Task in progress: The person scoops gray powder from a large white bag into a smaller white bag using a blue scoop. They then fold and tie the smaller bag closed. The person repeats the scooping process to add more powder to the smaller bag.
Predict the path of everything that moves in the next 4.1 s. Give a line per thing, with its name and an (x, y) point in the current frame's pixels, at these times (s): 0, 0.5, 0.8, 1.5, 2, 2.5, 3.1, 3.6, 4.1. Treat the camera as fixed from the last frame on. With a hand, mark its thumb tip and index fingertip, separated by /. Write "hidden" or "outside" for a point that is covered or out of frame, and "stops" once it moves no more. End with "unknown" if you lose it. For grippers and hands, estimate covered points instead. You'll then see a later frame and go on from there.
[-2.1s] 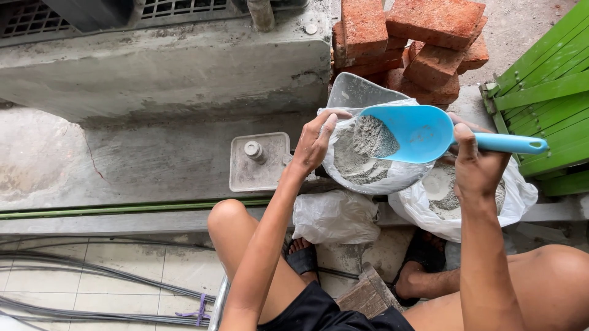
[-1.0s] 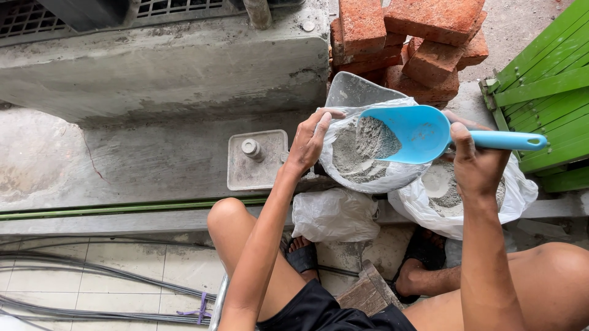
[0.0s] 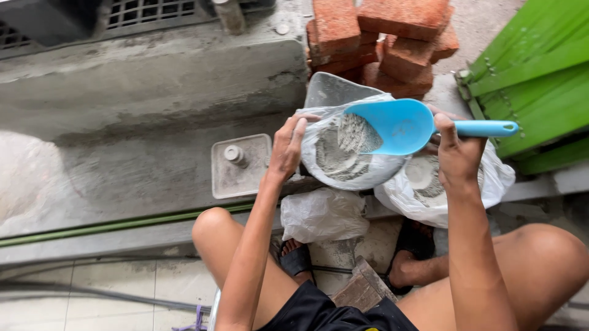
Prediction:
blue plastic scoop: (420, 127) (511, 151) (453, 167) (431, 163) (441, 182) (446, 176) (446, 163) (437, 163) (439, 168)
left hand: (303, 120)/(319, 122) (319, 138)/(322, 131) (319, 149)/(315, 132) (310, 178)/(305, 173) (309, 181)/(316, 187) (346, 203)/(353, 200) (417, 182)/(390, 179) (401, 178)/(380, 168) (410, 176)/(384, 164)
right hand: (440, 113)/(431, 108) (551, 167)/(551, 157) (472, 180)/(480, 173) (448, 200)/(464, 187) (455, 215)/(467, 213) (466, 217)/(475, 228) (443, 202)/(452, 213) (434, 194)/(446, 206) (439, 203)/(439, 216)

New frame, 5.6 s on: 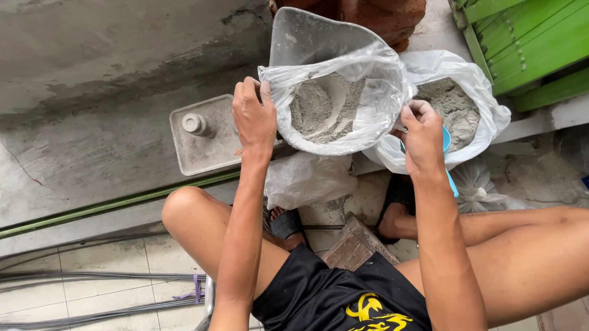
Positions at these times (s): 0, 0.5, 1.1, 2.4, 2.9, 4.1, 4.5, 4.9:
small white plastic bag of gray powder: (331, 105) (329, 104) (333, 88) (336, 100) (334, 99) (342, 85) (331, 94) (331, 95)
left hand: (265, 81)/(260, 94) (256, 88)/(259, 102) (273, 21)/(284, 37) (308, 36)/(322, 34) (340, 31)/(353, 22) (337, 38)/(349, 46) (349, 47)/(367, 27) (359, 42)/(352, 43)
right hand: (403, 106)/(399, 107) (413, 96)/(415, 97) (402, 41)/(419, 5) (350, 40)/outside (328, 53)/outside (334, 27)/outside (332, 85)/(328, 72) (330, 70)/(323, 82)

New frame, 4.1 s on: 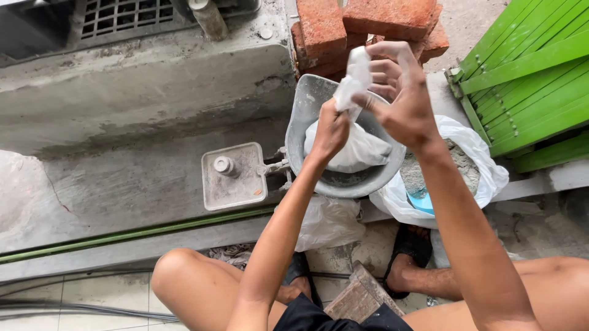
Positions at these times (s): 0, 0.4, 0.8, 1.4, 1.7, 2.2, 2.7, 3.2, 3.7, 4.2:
small white plastic bag of gray powder: (352, 140) (342, 147) (341, 147) (344, 153) (344, 152) (345, 153) (337, 155) (335, 156) (340, 150) (347, 157)
left hand: (348, 103)/(358, 110) (358, 111)/(373, 96) (366, 108)/(361, 107) (365, 149)/(365, 153) (361, 141)/(360, 151) (355, 138)/(363, 134) (357, 129)/(362, 150) (356, 130)/(362, 146) (326, 95)/(347, 104) (348, 105)/(351, 97)
right hand: (347, 99)/(369, 53) (343, 139)/(340, 129) (342, 128)/(335, 136) (358, 97)/(349, 115) (373, 84)/(360, 83) (357, 115)/(368, 110) (359, 85)/(364, 87) (332, 96)/(344, 63) (353, 85)/(345, 96) (402, 92)/(392, 115)

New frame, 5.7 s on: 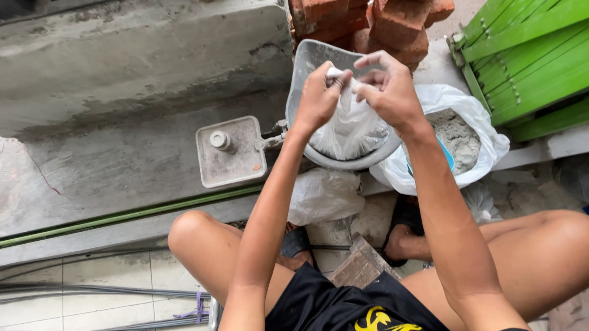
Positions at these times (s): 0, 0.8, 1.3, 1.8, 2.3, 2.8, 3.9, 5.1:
small white plastic bag of gray powder: (348, 124) (345, 126) (349, 127) (348, 133) (341, 135) (340, 134) (344, 132) (344, 125)
left hand: (349, 74)/(334, 86) (319, 72)/(308, 78) (329, 86)/(327, 82) (343, 118)/(335, 117) (347, 104)/(337, 113) (351, 117)/(345, 101) (346, 100)/(342, 114) (367, 117)/(350, 85)
right hand: (355, 89)/(355, 69) (370, 104)/(370, 111) (394, 128)/(398, 129) (370, 125)/(368, 128) (337, 130)/(344, 109) (348, 111)/(345, 111) (347, 110)/(352, 115) (344, 90)/(352, 98)

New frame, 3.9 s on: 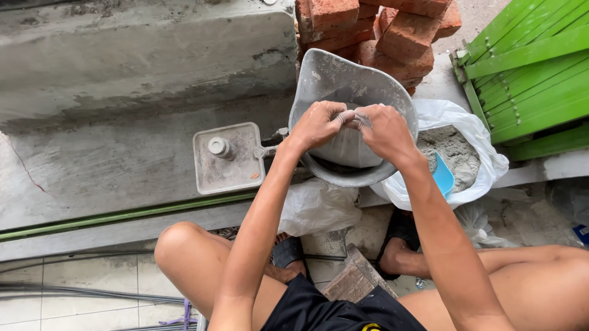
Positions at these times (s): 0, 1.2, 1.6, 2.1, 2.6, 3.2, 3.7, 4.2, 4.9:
small white plastic bag of gray powder: (348, 145) (347, 145) (346, 146) (274, 174) (277, 216) (283, 213) (277, 201) (280, 212) (297, 263)
empty crumpled white plastic bag: (319, 208) (319, 208) (319, 208) (319, 208) (324, 210) (339, 212) (339, 223) (351, 183) (361, 145)
left hand: (352, 113)/(347, 126) (375, 134)/(358, 100) (351, 116)/(346, 112) (235, 165)/(246, 171) (250, 208)/(258, 212) (258, 208)/(265, 209) (255, 209)/(259, 202) (277, 183)/(276, 176) (345, 149)/(354, 150)
right hand: (352, 123)/(356, 127) (353, 105)/(360, 113) (342, 113)/(350, 110) (335, 217)/(351, 226) (332, 200)/(335, 195) (362, 212)/(369, 203) (365, 220)/(383, 226) (396, 166)/(427, 143) (361, 154)/(391, 109)

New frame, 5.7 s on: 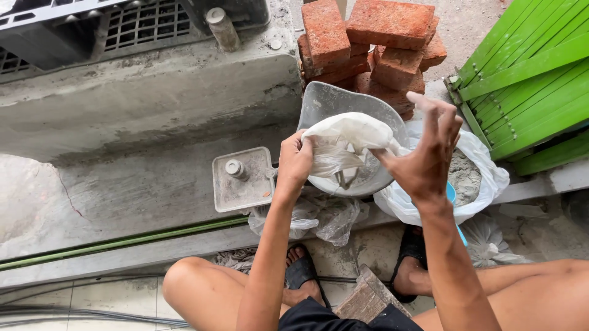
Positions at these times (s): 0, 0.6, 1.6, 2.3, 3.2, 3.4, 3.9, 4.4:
empty crumpled white plastic bag: (350, 145) (356, 120) (335, 114) (353, 142) (365, 151) (367, 147) (361, 158) (355, 160)
left hand: (311, 136)/(323, 134) (294, 121)/(290, 101) (300, 115)/(293, 72) (351, 121)/(346, 124) (350, 136)/(352, 131) (347, 143)/(342, 140) (347, 129)/(338, 133) (314, 151)/(305, 159)
right hand: (371, 141)/(411, 93) (421, 84)/(411, 74) (361, 82)/(360, 81) (353, 116)/(353, 113) (367, 112)/(366, 104) (363, 139)/(378, 111) (403, 114)/(399, 110) (394, 143)/(387, 127)

